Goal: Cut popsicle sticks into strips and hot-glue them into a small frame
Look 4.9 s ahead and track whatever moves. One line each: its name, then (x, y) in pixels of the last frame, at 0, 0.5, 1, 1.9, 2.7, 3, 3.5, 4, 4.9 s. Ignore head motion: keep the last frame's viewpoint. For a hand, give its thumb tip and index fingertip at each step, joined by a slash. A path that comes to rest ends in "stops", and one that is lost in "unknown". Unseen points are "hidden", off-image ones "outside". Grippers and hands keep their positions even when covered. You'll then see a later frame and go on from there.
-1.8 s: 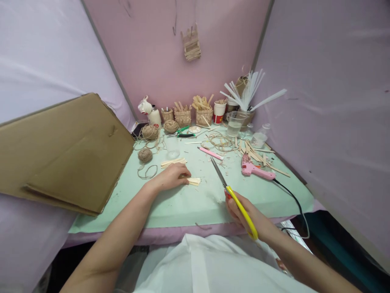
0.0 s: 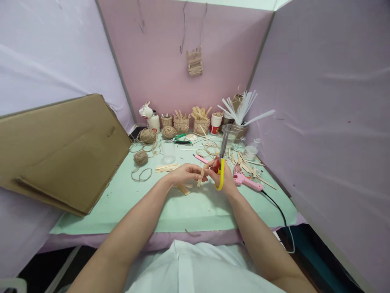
left hand: (204, 178)/(208, 178) (204, 174)/(206, 173) (204, 176)/(206, 177) (203, 173)/(204, 177) (208, 172)/(213, 164) (205, 173)/(209, 172) (205, 174)/(209, 175) (203, 181)/(211, 176) (205, 176)/(207, 177)

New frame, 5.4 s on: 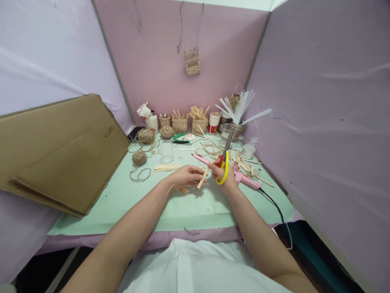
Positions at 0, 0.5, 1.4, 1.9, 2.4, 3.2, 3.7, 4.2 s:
yellow and red handled scissors: (225, 156) (225, 157) (217, 161) (216, 161) (214, 162) (220, 157) (217, 164) (201, 180)
wooden popsicle stick: (203, 178) (204, 171) (203, 172) (202, 171) (202, 171) (195, 160) (199, 182) (188, 205)
left hand: (205, 177)/(208, 176) (206, 175)/(207, 174) (202, 173)/(206, 175) (200, 173)/(203, 176) (201, 173)/(203, 177) (195, 159)/(196, 161) (183, 166)/(183, 169) (199, 196)/(200, 199)
right hand: (209, 163)/(217, 164) (207, 164)/(216, 164) (205, 168)/(211, 164) (206, 166)/(212, 164) (205, 168)/(211, 165) (205, 164)/(213, 165) (209, 178)/(214, 172) (205, 190)/(210, 185)

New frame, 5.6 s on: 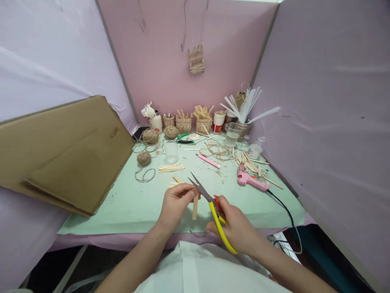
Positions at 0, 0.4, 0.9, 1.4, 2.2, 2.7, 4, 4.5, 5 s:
yellow and red handled scissors: (213, 207) (219, 211) (230, 220) (230, 222) (231, 229) (240, 190) (227, 213) (225, 215) (225, 215)
wooden popsicle stick: (196, 204) (200, 209) (207, 215) (205, 217) (197, 225) (207, 230) (206, 206) (207, 210) (210, 213)
left hand: (197, 189)/(199, 190) (206, 192)/(205, 195) (218, 196)/(216, 199) (219, 198)/(215, 202) (213, 209)/(211, 212) (219, 217)/(217, 222) (210, 188)/(209, 192) (212, 189)/(211, 195) (213, 190)/(212, 197)
right hand: (211, 225)/(219, 214) (215, 225)/(224, 222) (224, 226)/(233, 235) (226, 227)/(233, 240) (232, 227)/(240, 251) (220, 208)/(231, 205) (219, 220)/(228, 222) (218, 222)/(223, 229) (217, 223)/(219, 228)

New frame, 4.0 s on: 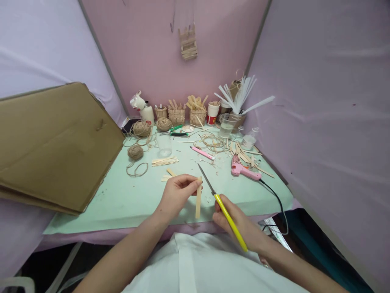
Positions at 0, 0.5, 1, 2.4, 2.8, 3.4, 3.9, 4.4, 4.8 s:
yellow and red handled scissors: (220, 203) (218, 206) (218, 206) (218, 207) (220, 209) (222, 212) (221, 212) stops
wooden popsicle stick: (199, 199) (200, 202) (203, 205) (203, 207) (198, 211) (195, 212) (193, 213) (192, 214) (190, 216)
left hand: (203, 180)/(202, 185) (205, 181)/(204, 187) (206, 182)/(205, 189) (207, 183)/(205, 190) (207, 187)/(205, 192) (208, 189)/(204, 194) (207, 191)/(204, 196) (207, 192)/(204, 197) (206, 195)/(203, 201)
right hand: (212, 211)/(221, 213) (210, 213)/(216, 219) (210, 214)/(212, 218) (213, 213)/(217, 222) (216, 217)/(219, 226) (219, 216)/(219, 229) (216, 219)/(217, 228) (217, 221)/(218, 229) (218, 221)/(227, 232)

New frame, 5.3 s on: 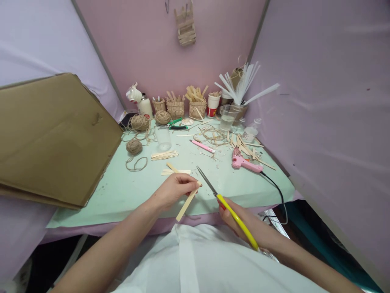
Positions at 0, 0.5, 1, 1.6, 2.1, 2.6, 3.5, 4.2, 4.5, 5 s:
yellow and red handled scissors: (224, 203) (220, 203) (219, 203) (222, 202) (224, 205) (225, 204) (226, 203) (220, 191) (217, 177) (205, 137)
wooden popsicle stick: (187, 203) (192, 202) (193, 203) (194, 204) (187, 206) (185, 207) (184, 205) (163, 151) hidden hidden
left hand: (203, 184)/(201, 188) (203, 180)/(201, 185) (204, 180)/(202, 186) (205, 182)/(204, 186) (205, 188)/(203, 193) (203, 190)/(202, 195) (202, 190)/(201, 195) (170, 146)/(169, 145) (170, 146)/(171, 148) (180, 177)/(183, 175)
right hand: (219, 208)/(224, 219) (215, 211)/(219, 217) (215, 209)/(220, 218) (217, 208)/(221, 219) (222, 216)/(226, 224) unknown

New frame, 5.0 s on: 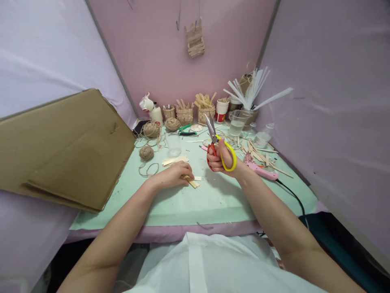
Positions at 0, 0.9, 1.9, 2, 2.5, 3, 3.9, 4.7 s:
yellow and red handled scissors: (216, 143) hidden (211, 136) (212, 135) (213, 140) (211, 140) (214, 155) (213, 177)
wooden popsicle stick: (188, 179) (181, 163) (193, 160) (194, 158) (190, 155) (192, 158) (184, 168) (186, 178)
left hand: (192, 184)/(194, 181) (188, 160)/(186, 162) (197, 150)/(200, 151) (198, 151)/(200, 152) (196, 153)/(197, 151) (195, 158)/(199, 158) (196, 153)/(195, 155) (201, 159)/(197, 161)

